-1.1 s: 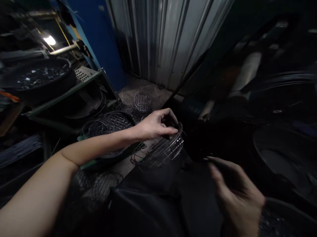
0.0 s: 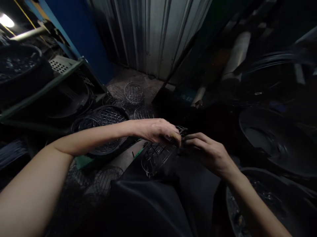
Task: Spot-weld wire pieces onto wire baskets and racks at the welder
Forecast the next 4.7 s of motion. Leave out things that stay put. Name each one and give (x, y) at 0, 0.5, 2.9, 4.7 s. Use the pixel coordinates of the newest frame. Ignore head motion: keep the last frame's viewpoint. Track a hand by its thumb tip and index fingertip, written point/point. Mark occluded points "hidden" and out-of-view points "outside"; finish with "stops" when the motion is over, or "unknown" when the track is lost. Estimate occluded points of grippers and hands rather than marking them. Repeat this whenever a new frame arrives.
round wire basket: (161, 153) (173, 154) (185, 153) (191, 149)
left hand: (172, 146)/(181, 152) (180, 144)/(185, 137) (177, 133)/(178, 121) (179, 116)/(185, 119)
right hand: (193, 145)/(185, 145) (191, 135)/(193, 132) (220, 163)/(215, 159) (249, 159)/(243, 149)

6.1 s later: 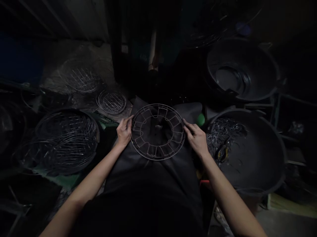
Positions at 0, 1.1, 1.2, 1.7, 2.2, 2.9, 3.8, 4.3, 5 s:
round wire basket: (158, 132) (160, 130) (161, 128) (158, 128) (159, 137) (158, 122) (164, 124) (161, 123) (164, 122)
large wire ring: (158, 131) (160, 129) (161, 128) (158, 126) (159, 131) (160, 116) (167, 116) (162, 117) (164, 114)
left hand: (130, 121)/(132, 116) (131, 120)/(131, 118) (131, 120)/(132, 117) (128, 121)/(131, 117) (128, 126)/(134, 124) (134, 116)/(135, 111) (153, 125)/(149, 108) (147, 127)/(141, 106) (155, 128)/(156, 106)
right hand: (184, 126)/(181, 121) (163, 161)/(186, 140) (162, 164)/(185, 142) (163, 160)/(185, 142) (188, 126)/(182, 125) (216, 126)/(209, 121) (201, 139)/(203, 136) unknown

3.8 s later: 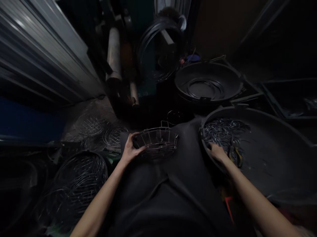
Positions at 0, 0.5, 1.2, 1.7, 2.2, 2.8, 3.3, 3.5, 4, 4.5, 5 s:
round wire basket: (156, 142) (153, 143) (151, 140) (142, 127) (137, 117) (134, 111) (133, 109) (134, 109) (132, 114) (152, 133) (152, 132)
large wire ring: (156, 135) (152, 137) (149, 134) (141, 122) (135, 113) (133, 109) (132, 107) (133, 107) (131, 110) (151, 128) (151, 127)
small bent wire piece: hidden hidden (156, 140) (143, 122) (137, 114) (134, 110) (133, 108) (135, 109) hidden hidden hidden
left hand: (146, 146)/(139, 133) (143, 149)/(133, 133) (148, 148)/(144, 130) (137, 136)/(133, 122) (132, 126)/(128, 113) (131, 122)/(126, 110) (130, 121)/(127, 108) (130, 120)/(126, 108) (126, 125)/(121, 117) (146, 142)/(144, 125) (146, 137)/(139, 123)

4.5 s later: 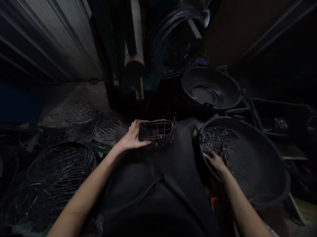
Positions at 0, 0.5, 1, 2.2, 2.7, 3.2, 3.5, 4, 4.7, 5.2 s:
round wire basket: (157, 132) (157, 131) (156, 131) (154, 127) (151, 119) (143, 110) (142, 105) (141, 103) (140, 105) (156, 133)
large wire ring: (157, 126) (157, 125) (157, 126) (154, 121) (149, 114) (142, 106) (141, 102) (140, 100) (139, 101) (156, 128)
small bent wire piece: hidden hidden hidden (158, 120) (151, 113) (144, 105) (143, 102) (142, 100) hidden hidden
left hand: (149, 141)/(149, 122) (149, 135)/(144, 119) (149, 136)/(146, 118) (147, 135)/(146, 117) (143, 127)/(141, 111) (137, 119)/(133, 104) (136, 115)/(132, 101) (136, 113)/(132, 99) (128, 118)/(121, 105) (145, 142)/(147, 120)
right hand: (202, 153)/(203, 153) (204, 153)/(204, 154) (209, 151)/(209, 152) (157, 121)/(157, 125) (152, 116)/(152, 119) (144, 108)/(145, 111) (143, 105)/(144, 108) (142, 104)/(144, 108) (209, 134)/(210, 136) (213, 153)/(215, 153)

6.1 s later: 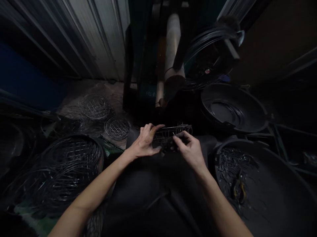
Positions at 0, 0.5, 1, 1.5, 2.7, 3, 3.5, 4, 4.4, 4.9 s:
round wire basket: (171, 135) (168, 126) (163, 117) (163, 112) (173, 146) (169, 146) (174, 137) (174, 134) (172, 131) (164, 123)
large wire ring: (171, 130) (167, 121) (162, 113) (162, 109) (174, 142) (169, 141) (175, 133) (175, 130) (172, 126) (163, 119)
small bent wire piece: (174, 134) (169, 122) (163, 114) (163, 109) hidden hidden hidden hidden hidden hidden
small bent wire piece: hidden hidden hidden hidden hidden hidden (252, 177) (203, 152) (176, 126) (166, 119)
left hand: (159, 147)/(163, 126) (161, 136)/(159, 119) (157, 127)/(155, 111) (157, 123)/(156, 107) (163, 156)/(160, 129) (156, 149)/(152, 130) (161, 140)/(161, 122) (163, 139)/(167, 122) (159, 138)/(163, 121) (153, 131)/(153, 116)
right hand: (172, 135)/(175, 140) (169, 124)/(170, 127) (163, 117)/(165, 120) (163, 112)/(165, 115) (219, 181)/(220, 182) (236, 181)/(238, 181) (254, 174)/(252, 176) (204, 154)/(201, 154) (177, 130)/(175, 133) (166, 123)/(167, 127)

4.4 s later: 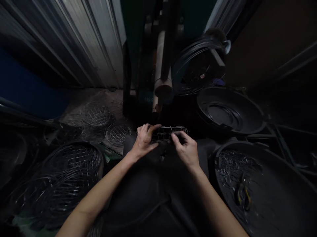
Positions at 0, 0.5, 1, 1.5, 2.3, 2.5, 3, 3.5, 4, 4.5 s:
round wire basket: (168, 135) (160, 128) (159, 125) (159, 123) (160, 119) (159, 118) (159, 119) (172, 148) (168, 148) (171, 140)
large wire ring: (168, 130) (159, 124) (158, 121) (159, 119) (159, 115) (158, 115) (158, 116) (172, 145) (168, 144) (171, 136)
small bent wire piece: (171, 130) (161, 124) (160, 122) (160, 119) (159, 116) (159, 115) hidden hidden hidden hidden
small bent wire piece: hidden hidden hidden hidden hidden hidden hidden hidden (247, 183) (199, 158)
left hand: (157, 142)/(160, 126) (150, 136)/(150, 121) (149, 134)/(149, 119) (150, 132)/(149, 117) (150, 128)/(150, 113) (149, 127)/(149, 113) (149, 129)/(148, 114) (162, 158)/(164, 130) (154, 152)/(154, 133) (160, 147)/(163, 130)
right hand: (172, 134)/(171, 137) (162, 127)/(163, 131) (160, 124)/(162, 127) (159, 122)/(160, 125) (160, 119)/(160, 121) (160, 119)/(160, 121) (181, 130)/(181, 126) (221, 182)/(224, 185) (248, 182)/(248, 185) (197, 160)/(195, 161)

